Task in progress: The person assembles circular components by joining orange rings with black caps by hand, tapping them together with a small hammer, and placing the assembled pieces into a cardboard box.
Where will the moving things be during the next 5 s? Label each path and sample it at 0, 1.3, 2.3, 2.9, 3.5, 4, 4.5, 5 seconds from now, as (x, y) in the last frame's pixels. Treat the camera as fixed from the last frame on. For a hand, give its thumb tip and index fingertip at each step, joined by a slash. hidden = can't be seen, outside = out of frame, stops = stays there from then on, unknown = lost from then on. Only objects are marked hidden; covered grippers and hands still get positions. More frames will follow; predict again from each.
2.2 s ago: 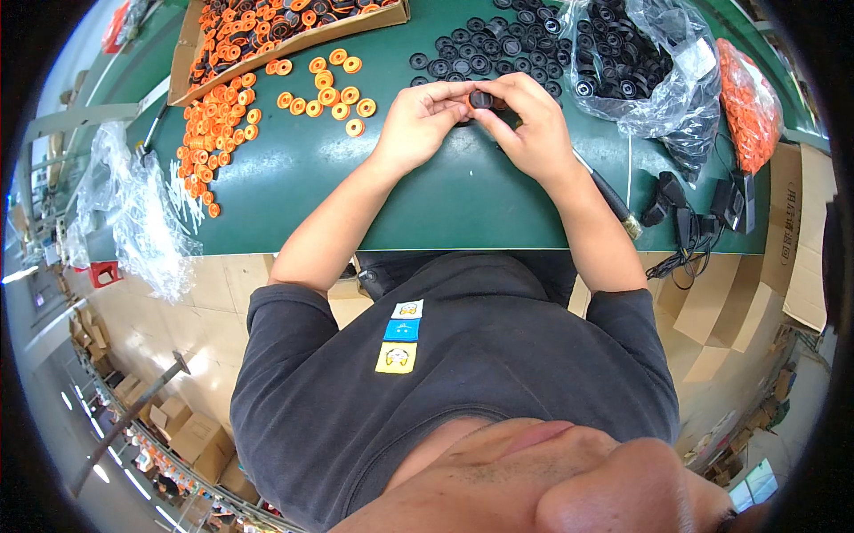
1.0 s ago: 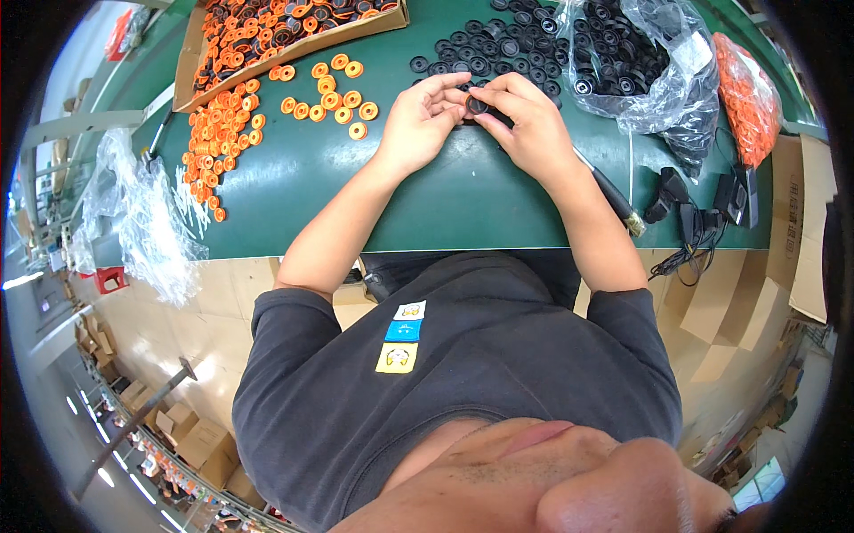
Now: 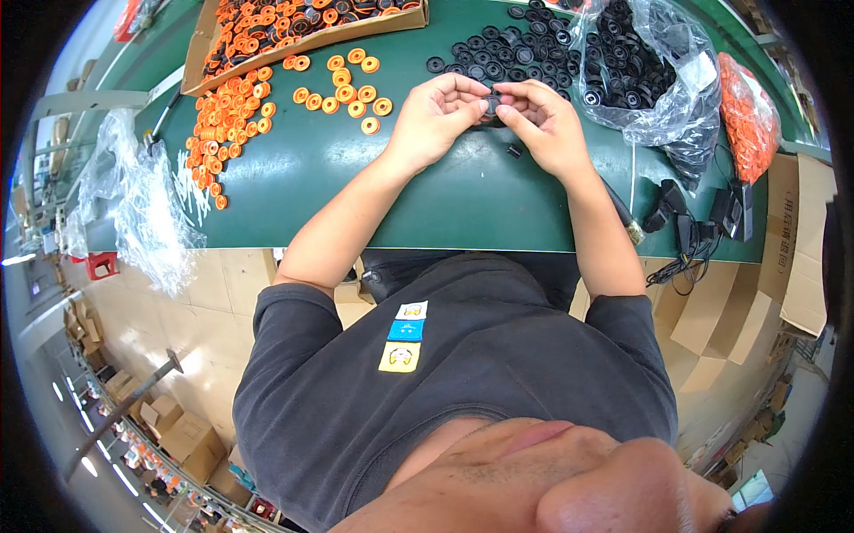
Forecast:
small yellow and black mallet: (608, 192) (608, 192) (560, 183) (565, 174) (565, 173) (557, 176) (544, 192) (578, 191)
black cap with orange ring: (490, 107) (494, 129) (483, 151) (483, 151) (483, 151) (483, 151) (483, 151) (490, 147)
left hand: (484, 105)/(485, 94) (493, 117)/(493, 110) (483, 109)/(483, 103) (481, 106)/(480, 101) (481, 106)/(479, 103) (481, 107)/(479, 104) (480, 104)/(478, 102) (490, 146)/(496, 124)
right hand: (497, 111)/(493, 88) (525, 110)/(531, 77) (559, 193)/(552, 152) (563, 186)/(554, 143) (559, 185)/(552, 139) (553, 187)/(545, 142) (543, 200)/(532, 161) (566, 187)/(564, 156)

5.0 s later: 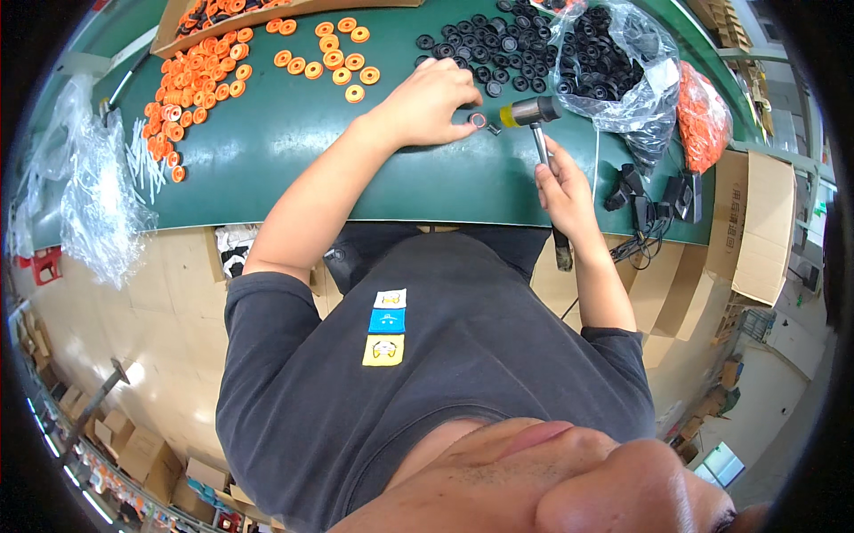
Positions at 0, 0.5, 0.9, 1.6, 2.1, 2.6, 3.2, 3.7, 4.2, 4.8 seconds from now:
small yellow and black mallet: (547, 171) (527, 158) (543, 169) (570, 139) stops
orange ring: (359, 35) (359, 35) (359, 35) (359, 35) (359, 36) (358, 42) (428, 37) (475, 78) (478, 82) (477, 85)
left hand: (467, 125)/(475, 104) (468, 131)/(472, 101) (476, 128)/(477, 114) outside (367, 46)/(352, 32) (344, 53)/(353, 40) (427, 49)/(425, 33) (470, 90)/(477, 68) (469, 92)/(478, 73) (465, 91)/(472, 76)
right hand: (536, 167)/(534, 139) (518, 159)/(516, 123) (528, 164)/(529, 134) (494, 111)/(498, 81) (489, 105)/(487, 85) (482, 103)/(484, 81) (483, 98)/(487, 73) (482, 94)/(491, 67) (479, 96)/(488, 72) (475, 98)/(488, 75)

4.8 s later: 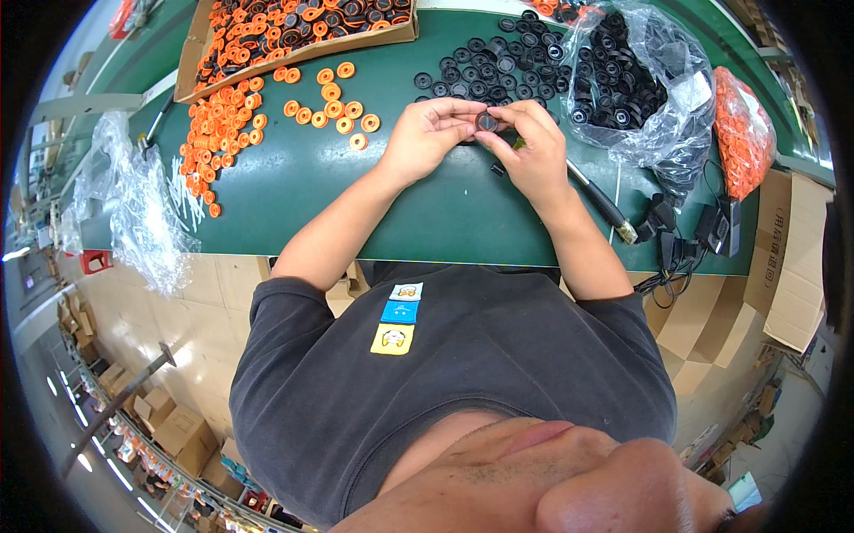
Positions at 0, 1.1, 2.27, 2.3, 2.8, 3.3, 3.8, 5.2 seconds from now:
small yellow and black mallet: (576, 175) (576, 175) (576, 175) (576, 175) (581, 170) (555, 208) (536, 208) (539, 210)
orange ring: (482, 121) (482, 124) (485, 122) (485, 128) (482, 155) (482, 155) (482, 155) hidden
round black cap: (487, 121) (483, 124) (485, 121) (485, 127) (482, 154) (482, 154) (482, 154) hidden
left hand: (472, 127)/(480, 108) (471, 126)/(478, 109) (480, 129)/(483, 117) (481, 131)/(484, 120) (481, 139)/(477, 131) (469, 120)/(467, 115) (471, 120)/(469, 113) (470, 142)/(477, 128)
right hand: (480, 136)/(490, 111) (480, 138)/(489, 114) (492, 130)/(497, 109) (496, 129)/(502, 107) (574, 172)/(583, 164) (555, 220)/(543, 174) (541, 219)/(533, 174) (542, 223)/(532, 182)

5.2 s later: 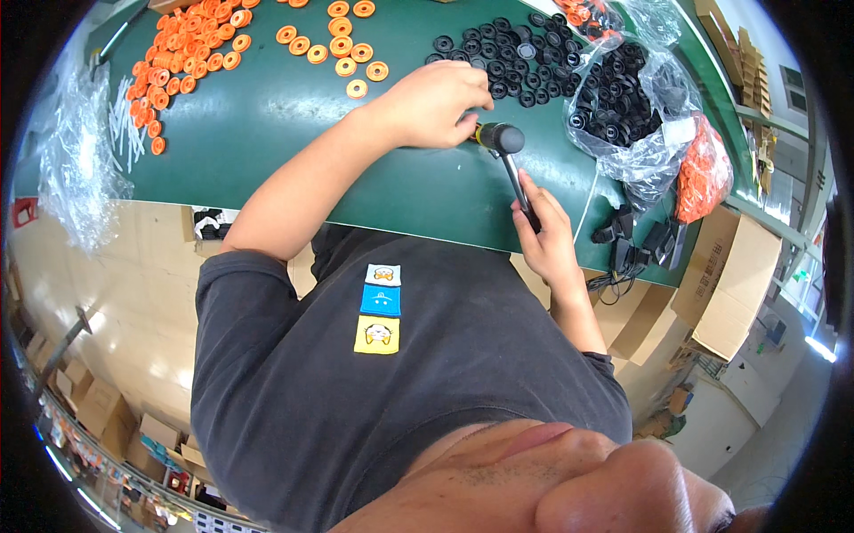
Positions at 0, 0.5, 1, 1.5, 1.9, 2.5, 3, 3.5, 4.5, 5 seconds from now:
small yellow and black mallet: (523, 200) (551, 180) (557, 176) stops
orange ring: (378, 71) (378, 71) (378, 71) (414, 58) (473, 65) (481, 85) (481, 91) (478, 94) (477, 99) (488, 85)
left hand: (472, 119)/(482, 107) (476, 105)/(484, 90) (359, 3)/outside (404, 65)/(413, 48) (455, 72)/(467, 54) (464, 93)/(476, 71) (459, 101)/(478, 77) (455, 102)/(476, 81) (451, 103)/(470, 84) (466, 94)/(479, 77)
right hand: (521, 212)/(522, 172) (555, 188)/(563, 153) (479, 156)/(476, 123) (447, 116)/(449, 108) (487, 104)/(481, 81) (476, 106)/(492, 75) (479, 109)/(491, 81) (474, 112)/(483, 84) (471, 114)/(478, 87) (476, 106)/(486, 79)

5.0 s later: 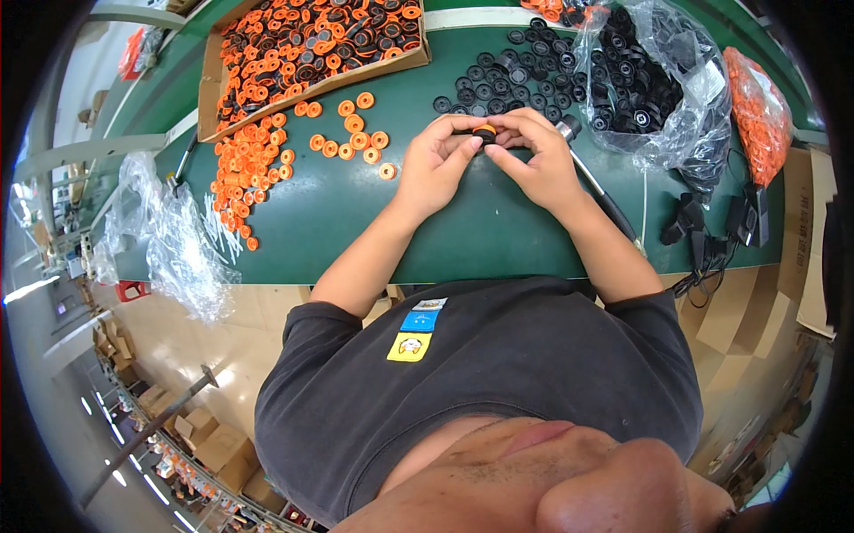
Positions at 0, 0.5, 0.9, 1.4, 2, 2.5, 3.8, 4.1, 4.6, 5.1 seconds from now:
small yellow and black mallet: (598, 188) (598, 188) (598, 188) (601, 187) (575, 233) (546, 228) (550, 238) (554, 238) (555, 226) (594, 219)
orange ring: (486, 129) (487, 133) (490, 132) (503, 172) stops
round black cap: (484, 136) (487, 139) (490, 137) (502, 172) (502, 173) (502, 173) (502, 173) (502, 173) (502, 173) (504, 166)
left hand: (477, 142)/(483, 121) (479, 144)/(485, 129) (483, 139)/(486, 125) (505, 172)/(501, 161) (498, 138)/(498, 133) (492, 129)/(495, 128) (486, 130)/(491, 131) (485, 130)/(490, 133) (483, 145)/(489, 132) (506, 184)/(503, 153)
right hand: (490, 149)/(489, 121) (491, 148)/(486, 132) (492, 145)/(489, 132) (596, 202)/(606, 176) (568, 239)/(570, 208) (548, 240)/(549, 202) (549, 252)/(550, 214) (553, 251)/(555, 214) (554, 240)/(555, 202) (586, 224)/(586, 193)

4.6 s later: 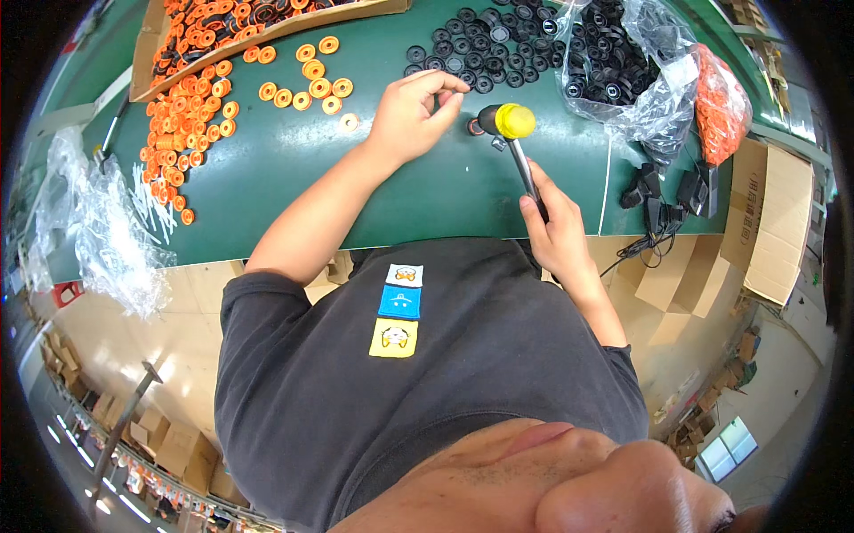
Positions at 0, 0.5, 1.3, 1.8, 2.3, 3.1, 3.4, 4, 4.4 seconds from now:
small yellow and black mallet: (530, 185) (563, 180) (587, 161) stops
orange ring: (475, 128) (474, 124) outside hidden hidden hidden hidden hidden hidden
round black cap: (476, 127) (475, 123) outside outside hidden hidden hidden hidden hidden
orange ring: (348, 123) (348, 123) (348, 123) (348, 123) (360, 120) (455, 88) (471, 102) (479, 109) (482, 110)
left hand: (455, 100)/(463, 87) (474, 141)/(474, 110) (338, 18)/outside outside (363, 125)/(357, 114) (461, 101)/(461, 77) (474, 114)/(476, 91) (476, 121)/(489, 96) (477, 120)/(488, 98)
right hand: (524, 200)/(526, 161) (553, 185)/(551, 155) (548, 157)/(552, 133) (520, 174)/(517, 153) (458, 140)/(445, 105) (488, 118)/(479, 104) (492, 123)/(492, 90) stops

